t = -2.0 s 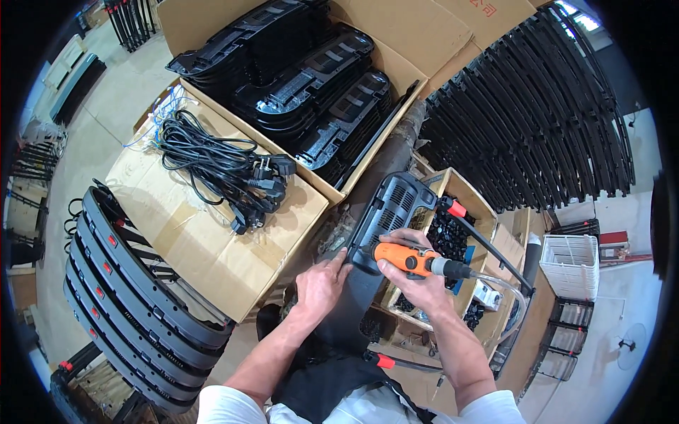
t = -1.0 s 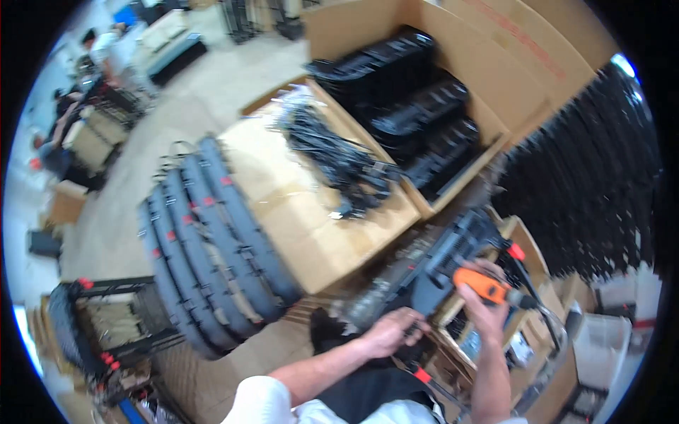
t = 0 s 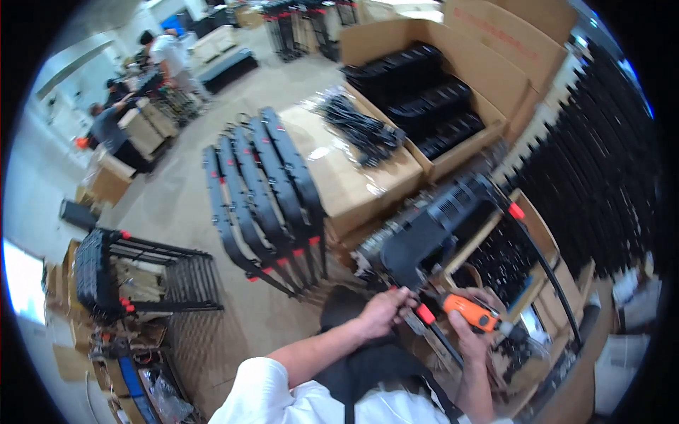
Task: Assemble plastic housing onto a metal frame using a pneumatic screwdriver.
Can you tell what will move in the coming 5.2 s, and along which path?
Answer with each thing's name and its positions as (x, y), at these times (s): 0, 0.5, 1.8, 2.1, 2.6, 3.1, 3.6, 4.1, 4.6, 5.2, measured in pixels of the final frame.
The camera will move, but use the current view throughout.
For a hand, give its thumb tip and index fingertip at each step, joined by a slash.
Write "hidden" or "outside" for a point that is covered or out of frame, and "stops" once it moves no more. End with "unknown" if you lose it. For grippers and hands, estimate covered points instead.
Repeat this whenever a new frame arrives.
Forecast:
orange pneumatic screwdriver: (472, 313) (447, 327) (426, 313) (427, 313) (435, 315) (433, 312) (423, 308) (408, 287) (407, 286) (437, 283)
left hand: (405, 290)/(412, 297) (404, 293)/(411, 302) (389, 295)/(396, 303) (393, 303)/(398, 310) (392, 293)/(399, 297) (392, 283)/(399, 288) (392, 280)/(400, 288) (393, 289)/(403, 294) (390, 290)/(393, 297) (394, 268)/(400, 279)
right hand: (453, 314)/(471, 293) (426, 326)/(446, 308) (409, 310)/(421, 296) (409, 311)/(421, 296) (413, 314)/(431, 293) (410, 310)/(428, 290) (403, 307)/(419, 285) (393, 285)/(404, 269) (391, 286)/(400, 271) (416, 285)/(431, 262)

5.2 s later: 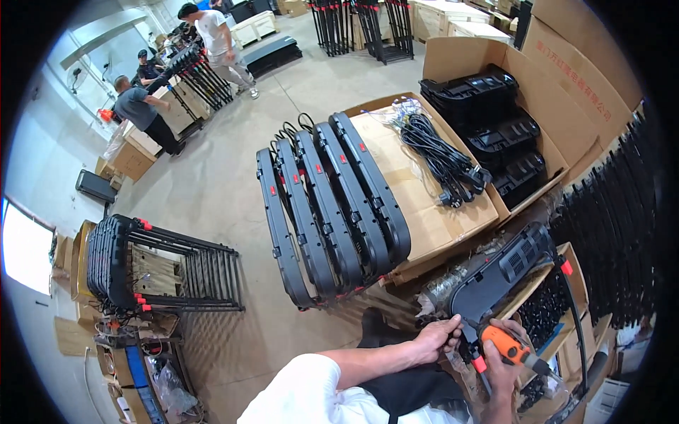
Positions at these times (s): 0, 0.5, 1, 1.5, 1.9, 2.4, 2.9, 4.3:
orange pneumatic screwdriver: (507, 346) (507, 338) (503, 302) (495, 290) (494, 290) (558, 312) (593, 292) (585, 249)
handful of small black screws: hidden hidden (454, 328) hidden hidden hidden (547, 293) (541, 274)
left hand: (459, 316)/(462, 327) (461, 304)/(467, 313) (456, 306)/(465, 320) (452, 306)/(459, 314) (453, 303)/(458, 310) (508, 281)/(512, 288) (554, 272)/(557, 279) (544, 255)/(548, 261)
right hand: (488, 345)/(504, 325) (488, 336)/(504, 317) (487, 301)/(501, 283) (479, 290)/(487, 278) (478, 293)/(489, 277) (542, 310)/(559, 293) (585, 288)/(593, 275) (576, 249)/(580, 239)

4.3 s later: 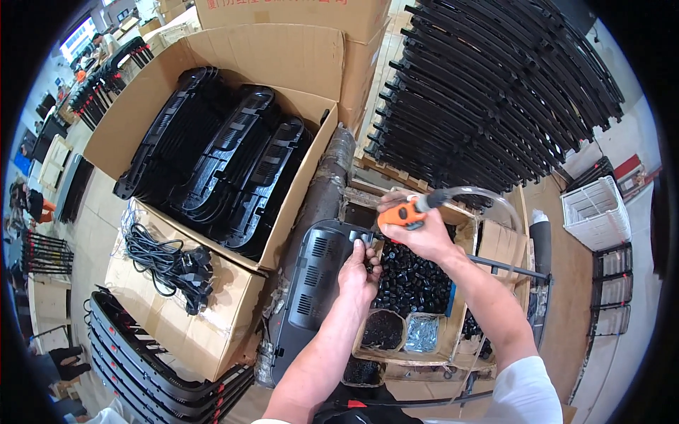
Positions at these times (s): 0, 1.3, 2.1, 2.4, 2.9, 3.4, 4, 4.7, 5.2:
orange pneumatic screwdriver: (403, 213) (368, 198) (361, 198) (361, 198) (367, 236) (348, 243) (306, 230) (355, 265) (500, 410)
handful of small black screws: (369, 267) (363, 272) hidden hidden (335, 268) (337, 268) (344, 318) (324, 364) hidden
left hand: (358, 242)/(368, 245) (356, 251)/(365, 252) (352, 259)/(361, 258) (347, 257)/(353, 254) (315, 250)/(330, 248) (316, 251)/(332, 248) (334, 300)/(347, 300) (319, 351)/(335, 350) (378, 365)/(373, 370)
right hand: (386, 229)/(386, 206) (354, 214)/(356, 187) (352, 215)/(350, 200) (351, 216)/(349, 199) (351, 251)/(351, 214) (337, 255)/(335, 220) (305, 243)/(303, 226) (336, 272)/(345, 235) (481, 396)/(503, 373)

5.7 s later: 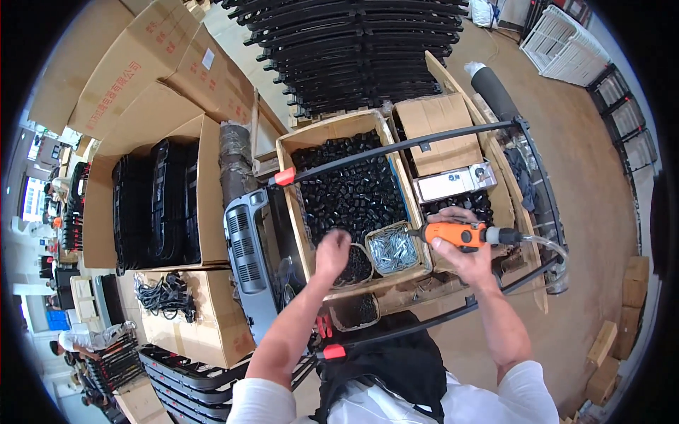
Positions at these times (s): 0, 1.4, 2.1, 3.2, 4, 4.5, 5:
orange pneumatic screwdriver: (456, 234) (379, 204) stops
left hand: (350, 239)/(347, 239) (330, 280)/(338, 275) (330, 274)/(341, 271) (320, 275)/(330, 277) (313, 275)/(323, 275) (305, 289)/(317, 291) (291, 341)/(295, 327)
right hand: (436, 245)/(444, 214) (383, 240)/(380, 232) (398, 220)/(396, 221) (324, 262)/(322, 254) (316, 268)/(315, 265) (305, 295)/(301, 282) (259, 317)/(250, 308)

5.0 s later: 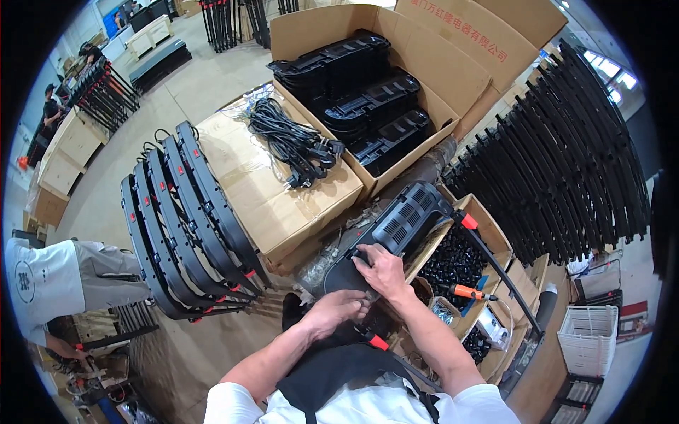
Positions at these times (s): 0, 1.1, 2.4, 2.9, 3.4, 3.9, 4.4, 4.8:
left hand: (359, 304)/(365, 296) (362, 272)/(370, 279) (364, 275)/(374, 282) (368, 274)/(377, 279) (402, 286)/(405, 292) (403, 286)/(406, 296) (407, 280)/(408, 289) (414, 278)/(423, 284)
right hand: (358, 260)/(362, 248) (366, 260)/(369, 253) (407, 203)/(409, 194) (408, 203)/(410, 187) (413, 288)/(414, 285) (402, 285)/(405, 282) (407, 282)/(406, 279) (426, 293)/(425, 287)

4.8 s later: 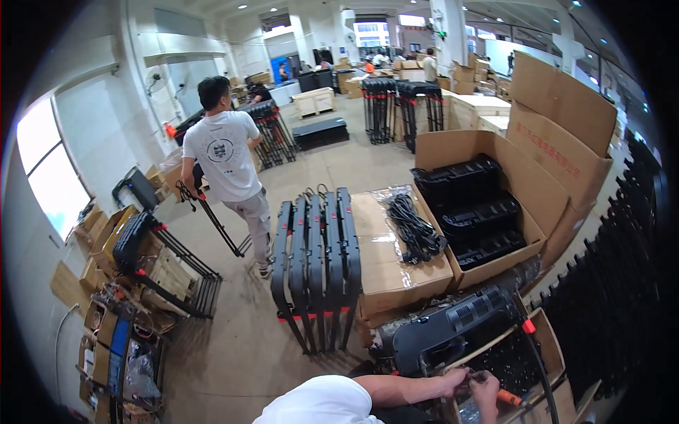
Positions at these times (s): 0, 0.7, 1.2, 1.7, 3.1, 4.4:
orange pneumatic screwdriver: (506, 383) (506, 383) (515, 383) (513, 374) (490, 350) (494, 341)
left hand: (467, 367)/(473, 374) (463, 360)/(469, 365) (462, 370)/(464, 376) (460, 369)/(462, 372) (459, 340)/(466, 343) (461, 334)/(471, 337)
right hand: (472, 381)/(473, 376) (492, 400)/(491, 403) (507, 380)/(519, 379) (498, 374)/(510, 371) (488, 357)/(505, 344) (491, 348)/(508, 335)

